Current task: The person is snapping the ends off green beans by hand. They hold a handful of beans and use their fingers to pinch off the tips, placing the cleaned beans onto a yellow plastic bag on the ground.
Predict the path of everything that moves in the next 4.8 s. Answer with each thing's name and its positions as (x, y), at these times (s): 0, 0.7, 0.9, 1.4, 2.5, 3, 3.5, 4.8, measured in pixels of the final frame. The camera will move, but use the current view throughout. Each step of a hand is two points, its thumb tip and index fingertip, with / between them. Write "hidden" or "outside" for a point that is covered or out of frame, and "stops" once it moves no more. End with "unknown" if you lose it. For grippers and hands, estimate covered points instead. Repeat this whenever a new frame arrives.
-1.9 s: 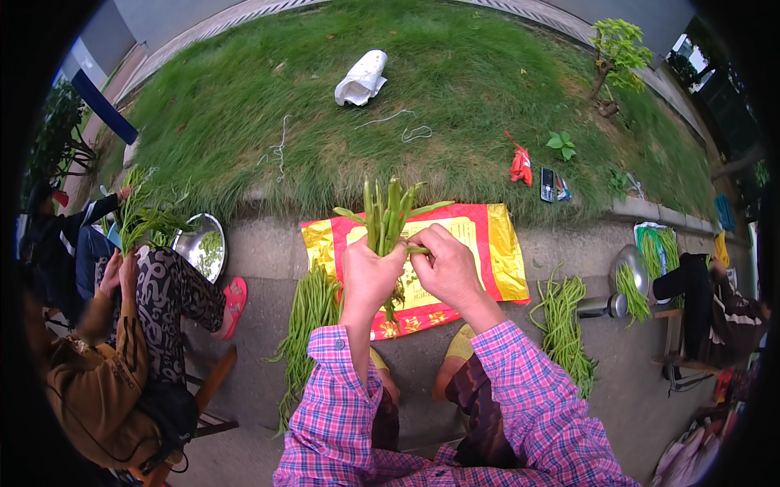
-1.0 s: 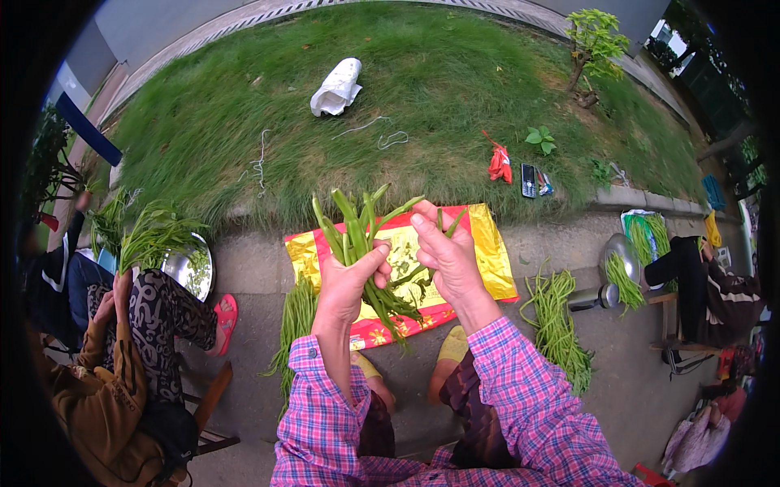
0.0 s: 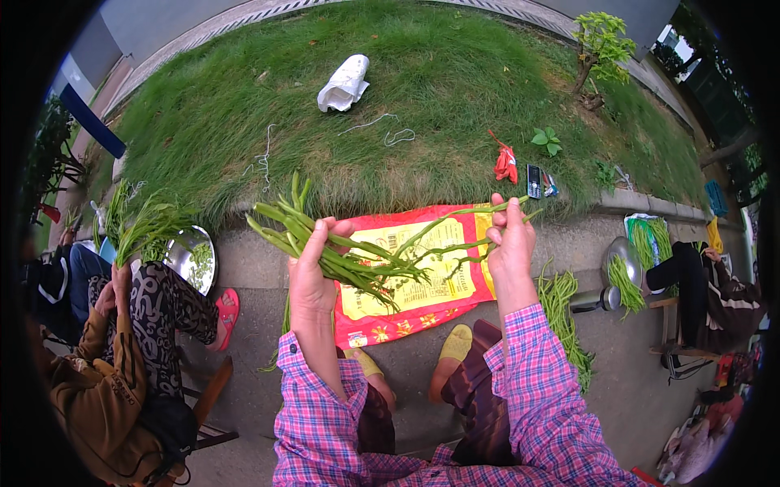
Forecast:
bunch of untrimmed green beans: (329, 250) (324, 251) (345, 246) (376, 247) (366, 254) (385, 250) (369, 252) (391, 247)
bunch of trimmed green beans: (491, 241) (487, 233) (458, 239) (421, 260) (440, 261) (444, 260) (454, 257) (426, 262)
left hand: (319, 223)/(330, 222) (335, 225)/(334, 230) (367, 231)/(365, 232) (399, 248)/(395, 238) (387, 242)/(386, 238) (415, 253)/(407, 248) (381, 226)/(386, 230) (403, 254)/(400, 240)
right hand: (515, 198)/(507, 203) (501, 194)/(488, 198) (463, 210)/(451, 220) (417, 259)/(417, 250) (434, 217)/(422, 221) (419, 227)/(420, 227) (457, 206)/(456, 213) (420, 261)/(417, 248)

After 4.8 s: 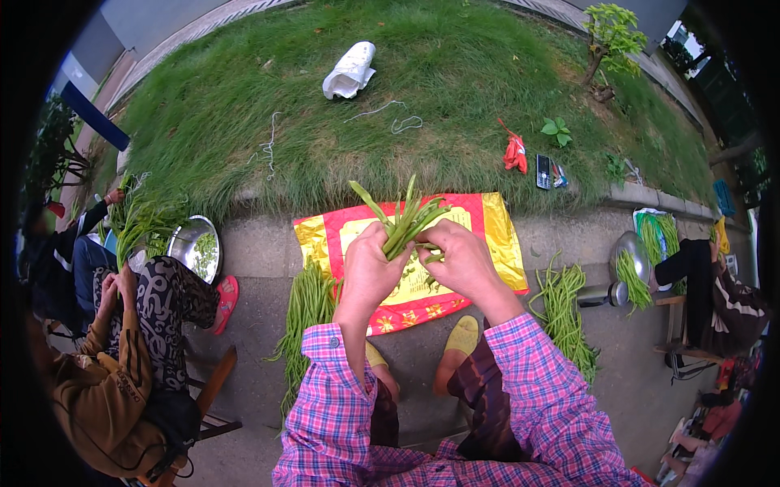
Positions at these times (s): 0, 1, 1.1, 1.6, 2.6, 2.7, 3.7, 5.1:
bunch of untrimmed green beans: (396, 237) (379, 239) (376, 240) (372, 246) (404, 248) (402, 248) (372, 244) (382, 238)
bunch of trimmed green beans: (433, 253) (434, 253) (435, 251) (445, 243) (465, 250) (465, 250) (474, 234) (433, 260)
left hand: (409, 246)/(405, 231) (400, 235)/(402, 233) (393, 230)/(393, 227) (391, 226)/(388, 218) (428, 247)/(426, 242) (422, 243)/(422, 239) (395, 228)/(391, 235) (406, 240)/(407, 240)
right hand: (426, 253)/(423, 239) (417, 241)/(416, 239) (425, 228)/(419, 229) (444, 212)/(442, 212) (456, 204)/(447, 205) (461, 202)/(449, 202) (485, 192)/(469, 199) (422, 254)/(419, 246)

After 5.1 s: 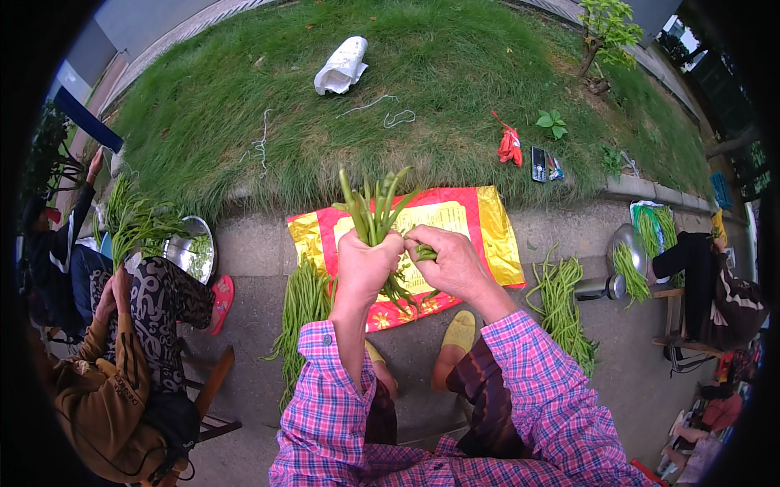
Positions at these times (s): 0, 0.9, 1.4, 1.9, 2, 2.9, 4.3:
bunch of untrimmed green beans: (374, 234) (387, 244) (401, 248) (361, 242) (349, 241) (380, 234) (397, 243)
bunch of trimmed green beans: (427, 256) (458, 251) (462, 248) (475, 239) (479, 235) (434, 241) (453, 255)
left hand: (399, 235)/(399, 236) (410, 235)/(416, 225) (427, 249)/(433, 241) (373, 217)/(376, 217) (359, 215)/(360, 218) (407, 233)/(405, 223) (427, 246)/(425, 241)
right hand: (415, 250)/(412, 242) (445, 203)/(431, 210) (472, 189)/(449, 190) (504, 182)/(485, 185) (509, 183)/(490, 185) (419, 237)/(420, 232) (453, 198)/(443, 199)

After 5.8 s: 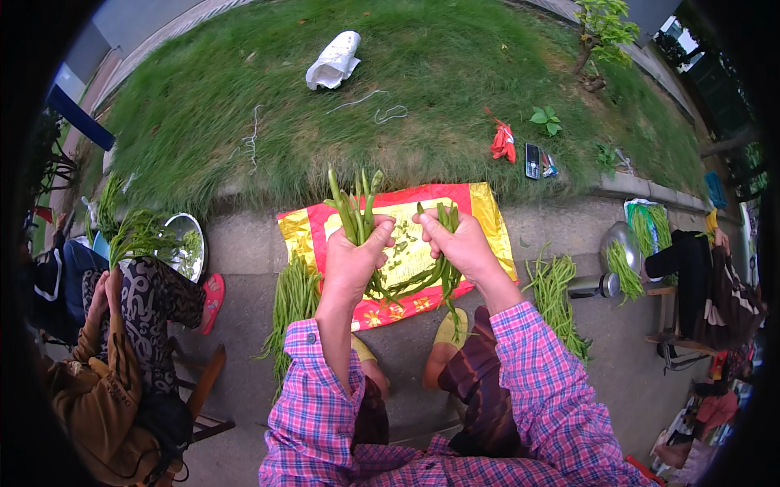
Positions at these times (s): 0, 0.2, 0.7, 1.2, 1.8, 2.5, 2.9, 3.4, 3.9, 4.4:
bunch of untrimmed green beans: (360, 235) (366, 235) (382, 238) (373, 238) (366, 241) (344, 240) (328, 239) (366, 232) (383, 237) (366, 232)
bunch of trimmed green beans: (446, 253) (430, 238) (418, 248) (431, 258) (439, 257) (457, 244) (474, 225) (432, 247) (428, 247) (430, 259)
left hand: (389, 224)/(389, 222) (397, 230)/(396, 222) (398, 243)/(390, 238) (394, 229)/(393, 223) (398, 229)/(399, 225) (353, 204)/(364, 206) (336, 206)/(343, 207) (394, 228)/(391, 219) (394, 239)/(390, 233) (389, 226)/(390, 224)
right hand: (425, 215)/(420, 221) (414, 238)/(418, 234) (410, 254)/(416, 242) (413, 226)/(407, 232) (426, 209)/(414, 216) (472, 186)/(460, 185) (499, 180)/(486, 180) (412, 229)/(414, 229) (408, 242)/(411, 240) (412, 226)/(406, 229)

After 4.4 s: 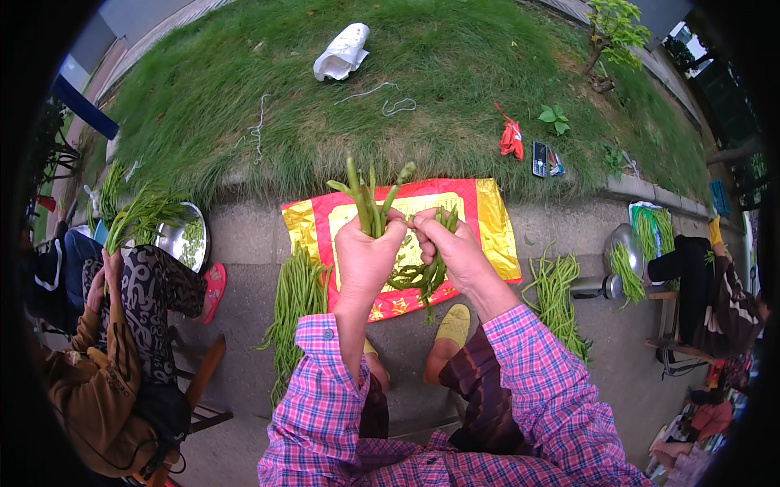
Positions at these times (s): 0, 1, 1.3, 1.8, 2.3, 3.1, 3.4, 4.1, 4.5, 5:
bunch of untrimmed green beans: (374, 224) (390, 234) (365, 231) (348, 227) (362, 224) (394, 233) (387, 227) (358, 224) (366, 224) (391, 232)
bunch of trimmed green beans: (438, 253) (447, 247) (459, 243) (471, 229) (449, 243) (427, 248) (432, 238) (446, 246) stops
left hand: (398, 219)/(399, 217) (426, 237)/(423, 230) (391, 208)/(397, 207) (372, 206)/(375, 208) (395, 215)/(392, 206) (399, 241)/(395, 233) (402, 231)/(399, 229) (397, 212)/(387, 198) (403, 221)/(400, 212) (423, 241)/(425, 221)
right hand: (420, 219)/(414, 223) (432, 204)/(421, 204) (462, 186)/(447, 189) (486, 181)/(471, 182) (430, 211)/(420, 212) (419, 249)/(420, 238) (415, 237)/(418, 228) (435, 203)/(425, 207) (426, 210)/(419, 211) (420, 215)/(413, 219)

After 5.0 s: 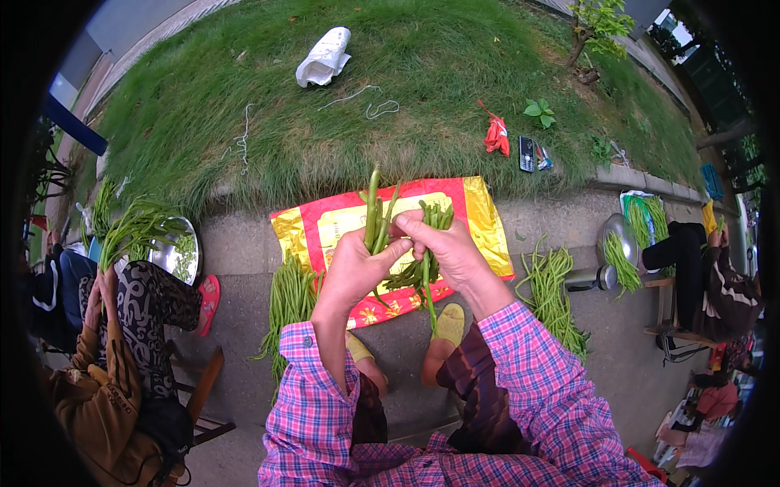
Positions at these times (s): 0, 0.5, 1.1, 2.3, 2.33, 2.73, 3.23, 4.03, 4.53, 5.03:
bunch of untrimmed green beans: (375, 237) (366, 236) (306, 240) (371, 232) (372, 232) (382, 240) (369, 233) (356, 235) (381, 249) (348, 233)
bunch of trimmed green beans: (430, 252) (432, 249) (460, 227) (431, 251) (431, 251) (430, 252) (417, 254) (431, 249) (439, 249) (439, 239)
left hand: (408, 244)/(409, 224) (398, 230)/(401, 222) (311, 205)/(318, 205) (395, 234)/(392, 221) (394, 234)/(392, 224) (393, 240)/(386, 236) (391, 224)/(390, 220) (395, 233)/(393, 228) (420, 266)/(425, 258) (380, 215)/(385, 208)
right hand: (403, 218)/(397, 222) (415, 207)/(409, 214) (486, 175)/(474, 178) (405, 227)/(405, 235) (405, 227)/(405, 235) (405, 241)/(406, 244) (404, 221)/(399, 225) (416, 202)/(410, 209) (429, 196)/(407, 205) (440, 186)/(428, 193)

